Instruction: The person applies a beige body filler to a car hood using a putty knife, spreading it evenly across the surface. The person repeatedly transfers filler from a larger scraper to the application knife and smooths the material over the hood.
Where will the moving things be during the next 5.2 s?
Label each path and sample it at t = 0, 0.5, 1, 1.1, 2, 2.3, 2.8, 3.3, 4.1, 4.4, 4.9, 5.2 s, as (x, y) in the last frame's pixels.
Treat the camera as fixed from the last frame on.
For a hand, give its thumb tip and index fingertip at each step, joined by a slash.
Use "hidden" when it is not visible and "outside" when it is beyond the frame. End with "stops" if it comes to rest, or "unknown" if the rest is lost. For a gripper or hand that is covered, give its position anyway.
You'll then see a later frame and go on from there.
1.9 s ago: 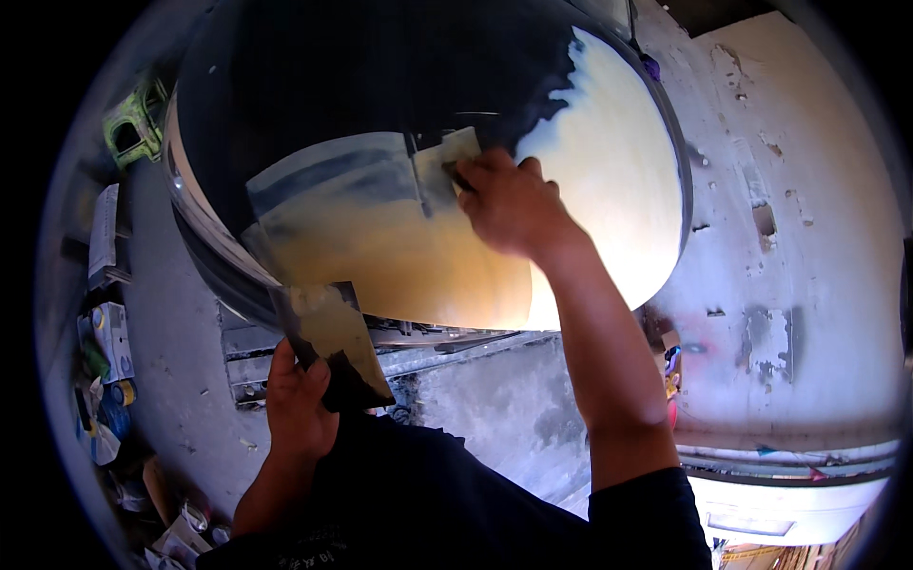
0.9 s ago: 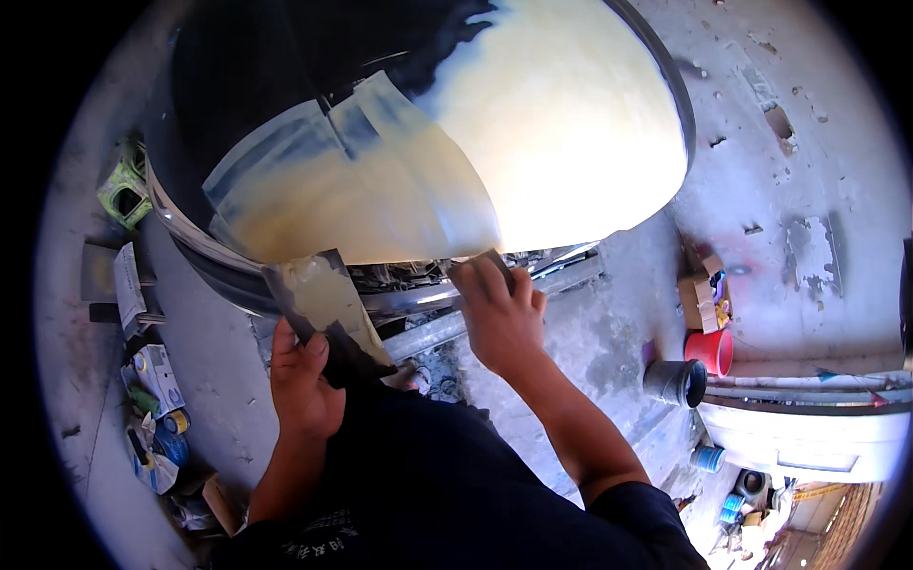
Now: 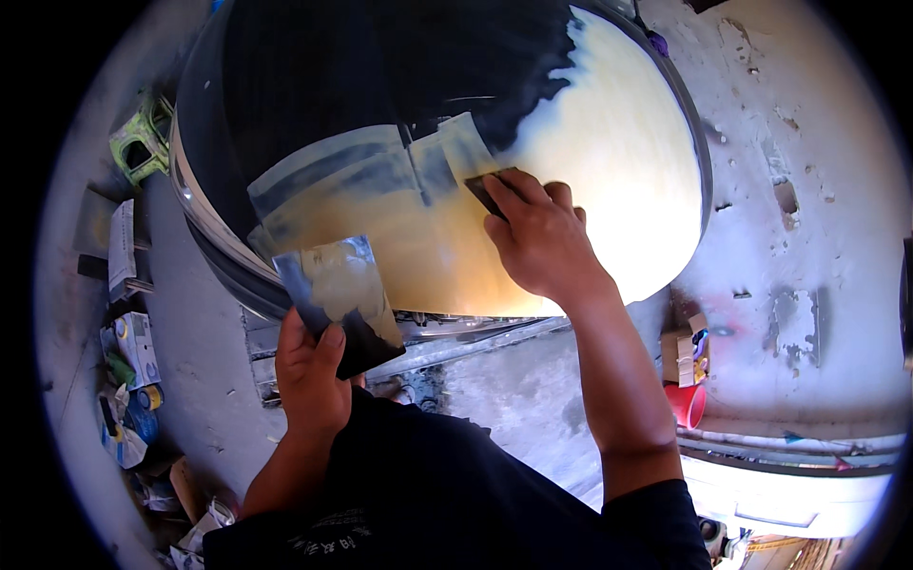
small dark putty knife: (492, 190) (467, 218) (458, 217) (478, 205) (457, 217) (443, 181) (475, 171) (474, 213) (417, 300) (486, 223) (443, 212) (515, 189)
large metal scraper with filler: (341, 305) (345, 310) (345, 311) (342, 310) (343, 308) (347, 314) (336, 311) (335, 305) (367, 265) (339, 261) (315, 269) (316, 276)
left hand: (333, 332)/(322, 290) (337, 333)/(326, 296) (336, 336)/(328, 298) (335, 334)/(324, 296) (335, 332)/(327, 295) (336, 335)/(328, 299) (326, 336)/(316, 296) (326, 326)/(316, 287) (360, 300)/(354, 255) (330, 296)/(318, 241) (302, 300)/(298, 251) (298, 298)/(294, 253)
right hand: (494, 223)/(494, 184) (478, 252)/(467, 216) (468, 257)/(455, 219) (489, 240)/(476, 204) (469, 252)/(460, 219) (460, 207)/(453, 172) (488, 193)/(485, 166) (484, 239)/(479, 205) (439, 367)/(412, 303) (488, 273)/(487, 218) (445, 247)/(452, 203) (512, 222)/(512, 181)

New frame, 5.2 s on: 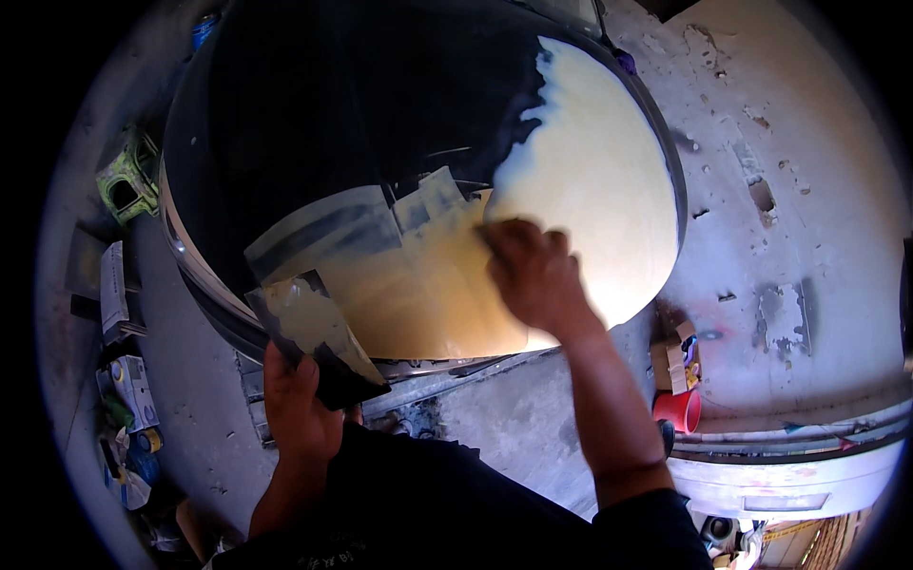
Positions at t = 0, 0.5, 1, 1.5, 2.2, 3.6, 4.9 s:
small dark putty knife: (494, 238) (465, 273) (495, 227) (522, 348) (537, 396) (514, 352) (534, 389)
large metal scraper with filler: (317, 336) (323, 336) (336, 349) (375, 364) (443, 385) (413, 362) (453, 366)
left hand: (304, 358)/(294, 314) (311, 357)/(301, 318) (324, 381)/(316, 332) (364, 394)/(357, 342) (436, 406)/(422, 366) (406, 384)/(398, 345) (444, 390)/(437, 343)
right hand: (493, 270)/(490, 231) (474, 304)/(471, 266) (504, 246)/(499, 222) (515, 378)/(519, 344) (523, 434)/(537, 400) (504, 373)/(520, 343) (518, 425)/(531, 392)

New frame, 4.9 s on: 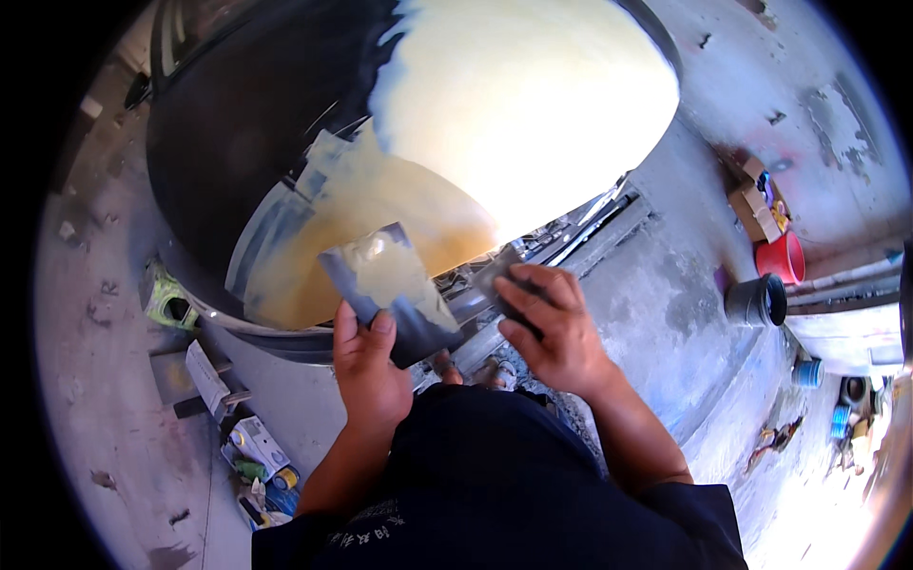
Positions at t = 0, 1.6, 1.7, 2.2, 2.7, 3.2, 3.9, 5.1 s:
small dark putty knife: (505, 281) (359, 102) (356, 101) (363, 124) (357, 130) (405, 144) (482, 186) (549, 255)
large metal scraper with filler: (389, 292) (333, 306) (332, 305) (336, 308) (338, 310) (350, 312) (368, 313) (396, 317)
left hand: (384, 318)/(368, 277) (331, 326)/(321, 302) (329, 324)/(320, 302) (331, 326)/(322, 304) (332, 327)/(323, 307) (343, 331)/(334, 309) (361, 333)/(352, 307) (390, 337)/(382, 302)
right hand: (506, 329)/(500, 286) (373, 106)/(367, 98) (370, 107)/(365, 99) (375, 114)/(370, 110) (374, 125)/(370, 120) (427, 149)/(413, 138) (515, 210)/(491, 192) (548, 292)/(538, 256)

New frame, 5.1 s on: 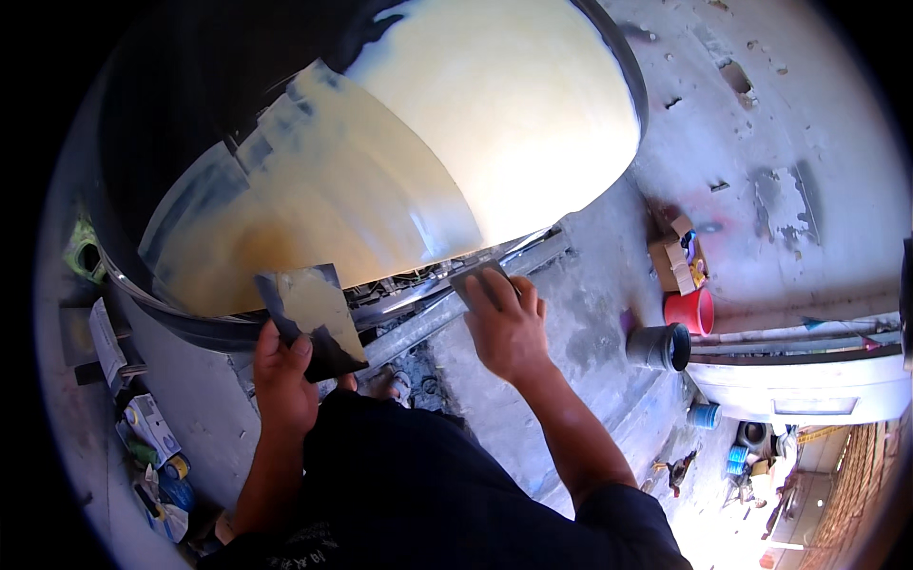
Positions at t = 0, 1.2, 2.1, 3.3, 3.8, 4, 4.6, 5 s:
small dark putty knife: (479, 281) (322, 80) (448, 254) (342, 140) (451, 251) (463, 266) (388, 55) (322, 95)
large metal scraper with filler: (312, 321) (228, 307) (277, 309) (254, 298) (281, 306) (293, 317) (276, 290) (292, 278)
left hand: (304, 342)/(299, 302) (216, 333)/(211, 296) (258, 330)/(255, 291) (243, 322)/(241, 287) (273, 338)/(263, 286) (284, 346)/(272, 296) (272, 320)/(258, 277) (293, 305)/(270, 269)
right hand: (471, 318)/(469, 280) (326, 87)/(330, 71) (449, 289)/(440, 250) (366, 160)/(353, 137) (463, 287)/(440, 254) (472, 301)/(452, 267) (400, 70)/(392, 52) (348, 93)/(333, 90)

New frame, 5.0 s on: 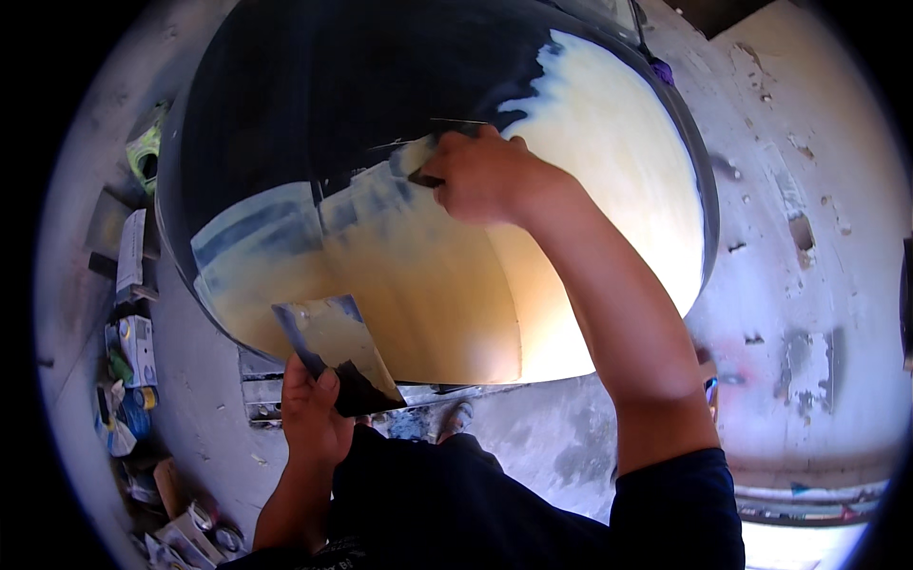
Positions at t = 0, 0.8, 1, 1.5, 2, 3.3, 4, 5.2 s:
small dark putty knife: (427, 175) (530, 350) (528, 372) (535, 398) (515, 426) (453, 487) (491, 445) (495, 134)
large metal scraper with filler: (338, 353) (379, 405) (378, 414) (391, 422) (429, 436) (389, 433) (393, 424) (323, 320)
left hand: (331, 380)/(320, 334) (368, 431)/(357, 390) (366, 439)/(357, 394) (374, 443)/(369, 402) (411, 456)/(411, 410) (375, 451)/(373, 405) (388, 450)/(384, 409) (315, 342)/(303, 310)
right hand: (453, 188)/(439, 172) (527, 385)/(526, 353) (518, 404)/(523, 370) (520, 424)/(528, 393) (500, 450)/(514, 422) (449, 500)/(448, 467) (482, 483)/(485, 460) (510, 148)/(500, 129)

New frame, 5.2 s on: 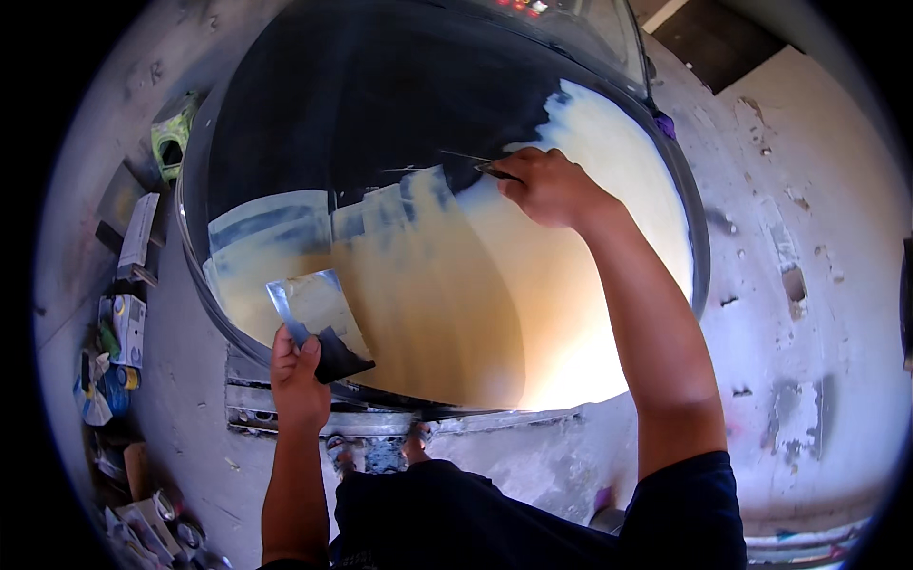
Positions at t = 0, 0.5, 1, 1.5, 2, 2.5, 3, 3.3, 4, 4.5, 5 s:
small dark putty knife: (496, 171) (457, 163) (472, 203) (494, 248) (519, 304) (534, 359) (533, 405) (531, 415) (465, 443) (521, 179) (456, 172)
large metal scraper with filler: (320, 323) (318, 331) (318, 328) (318, 324) (315, 318) (313, 315) (310, 313) (318, 320) (409, 401) (315, 393) (301, 410)
left hand: (309, 342)/(302, 312) (308, 350)/(300, 321) (308, 346)/(300, 317) (306, 342)/(300, 310) (303, 337)/(300, 306) (296, 332)/(296, 300) (295, 330)/(294, 296) (304, 336)/(304, 302) (401, 421)/(402, 382) (301, 414)/(289, 365) (292, 433)/(281, 388)
right hand: (508, 184)/(501, 167) (470, 171)/(465, 164) (487, 214)/(480, 203) (510, 264)/(502, 246) (530, 328)/(527, 301) (536, 390)/(533, 361) (521, 432)/(528, 402) (518, 441)/(527, 412) (456, 482)/(453, 457) (523, 201)/(523, 173) (462, 187)/(460, 172)

